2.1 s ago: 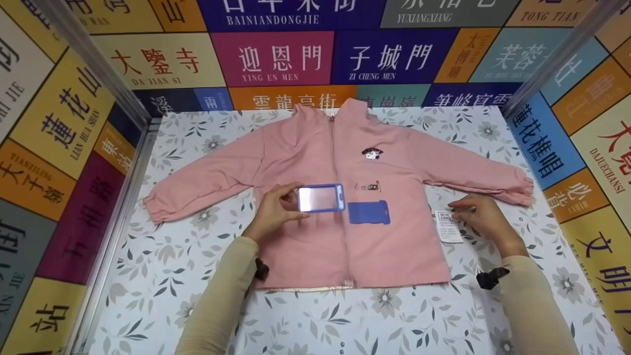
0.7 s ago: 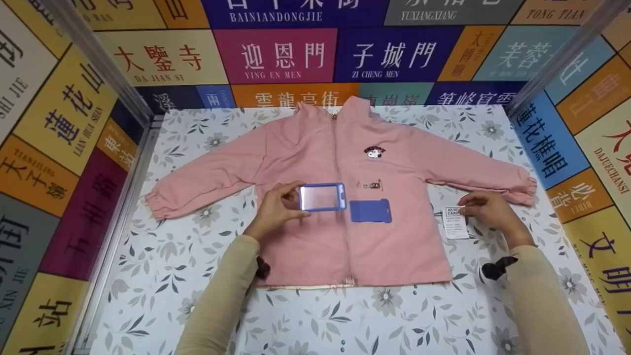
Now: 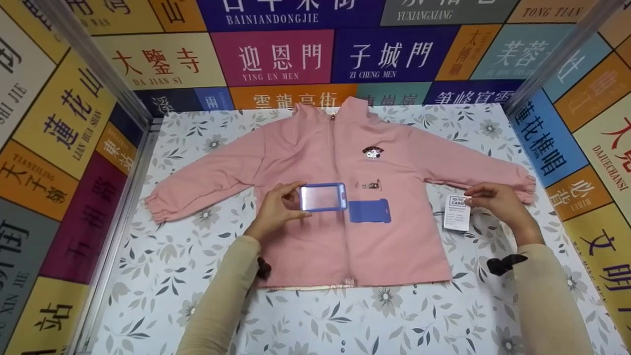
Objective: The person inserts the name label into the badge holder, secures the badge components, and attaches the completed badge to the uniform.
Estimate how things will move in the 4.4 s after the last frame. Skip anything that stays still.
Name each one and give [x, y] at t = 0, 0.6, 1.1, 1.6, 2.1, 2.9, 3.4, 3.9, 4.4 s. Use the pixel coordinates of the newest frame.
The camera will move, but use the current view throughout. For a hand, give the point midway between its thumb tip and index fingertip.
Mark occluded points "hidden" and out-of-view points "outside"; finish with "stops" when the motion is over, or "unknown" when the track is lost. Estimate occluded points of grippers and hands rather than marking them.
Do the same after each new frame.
white printed name card: [456, 212] [434, 192] [399, 186] [373, 188] [364, 194] [359, 195] [354, 197] [347, 196] [345, 196]
right hand: [471, 193] [452, 177] [416, 180] [390, 185] [379, 189] [375, 190] [370, 192] [363, 192] [360, 192]

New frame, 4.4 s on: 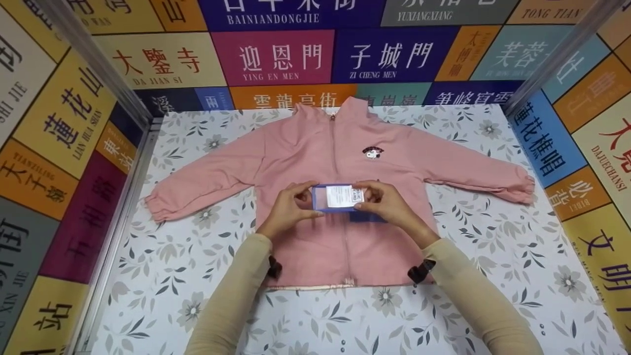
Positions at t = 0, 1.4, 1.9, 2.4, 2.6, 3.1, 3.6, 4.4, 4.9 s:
white printed name card: [345, 196] [343, 197] [339, 196] [338, 197] [338, 197] [336, 196] [329, 197] stops
right hand: [360, 192] [360, 192] [358, 192] [355, 192] [356, 192] [359, 190] [376, 189] [389, 204] [389, 206]

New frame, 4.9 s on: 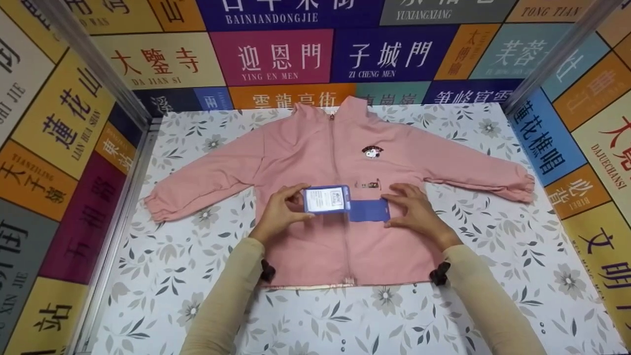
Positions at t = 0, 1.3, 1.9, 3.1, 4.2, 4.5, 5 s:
solid blue badge back cover: [370, 210] [376, 202] [378, 194] [362, 195] stops
right hand: [388, 205] [396, 198] [400, 190] [384, 190] stops

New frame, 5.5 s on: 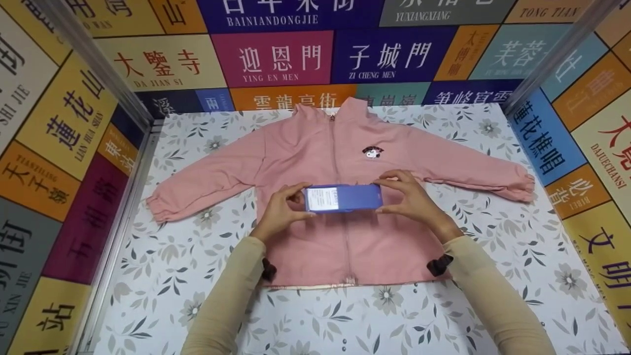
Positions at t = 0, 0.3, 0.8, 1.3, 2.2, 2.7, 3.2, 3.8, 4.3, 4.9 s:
solid blue badge back cover: [359, 197] [356, 198] [353, 198] [351, 198] [348, 198] stops
right hand: [380, 192] [378, 193] [375, 194] [373, 194] [370, 194] stops

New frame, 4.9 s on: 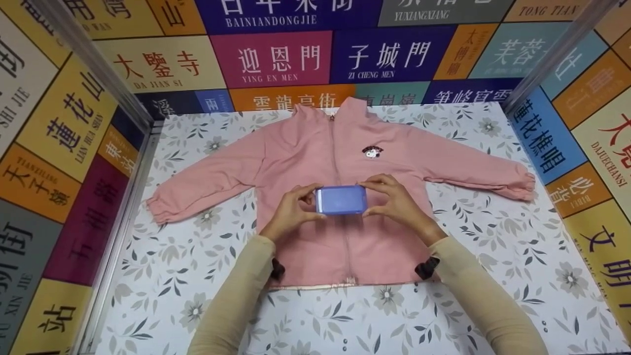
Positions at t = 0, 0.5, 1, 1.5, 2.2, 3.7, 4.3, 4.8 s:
blue badge holder frame with clear window: [339, 200] [339, 200] [340, 200] [339, 200] [339, 201] [339, 196] [342, 190] [348, 190]
white printed name card: [320, 200] hidden hidden hidden hidden hidden [342, 191] [348, 192]
right hand: [367, 195] [366, 195] [365, 195] [364, 196] [364, 192] [368, 185] [369, 174] [366, 167]

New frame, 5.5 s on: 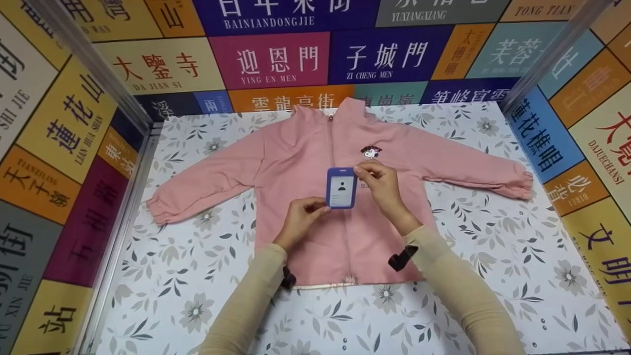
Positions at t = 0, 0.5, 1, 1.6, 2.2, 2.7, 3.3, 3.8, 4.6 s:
metal badge clip with clear strap: hidden [367, 185] [367, 185] [366, 185] [368, 173] [365, 167] [363, 157] [359, 156] [351, 159]
right hand: [361, 165] [364, 160] [384, 160] [379, 179] [379, 171] [375, 166] [372, 157] [371, 146] [356, 148]

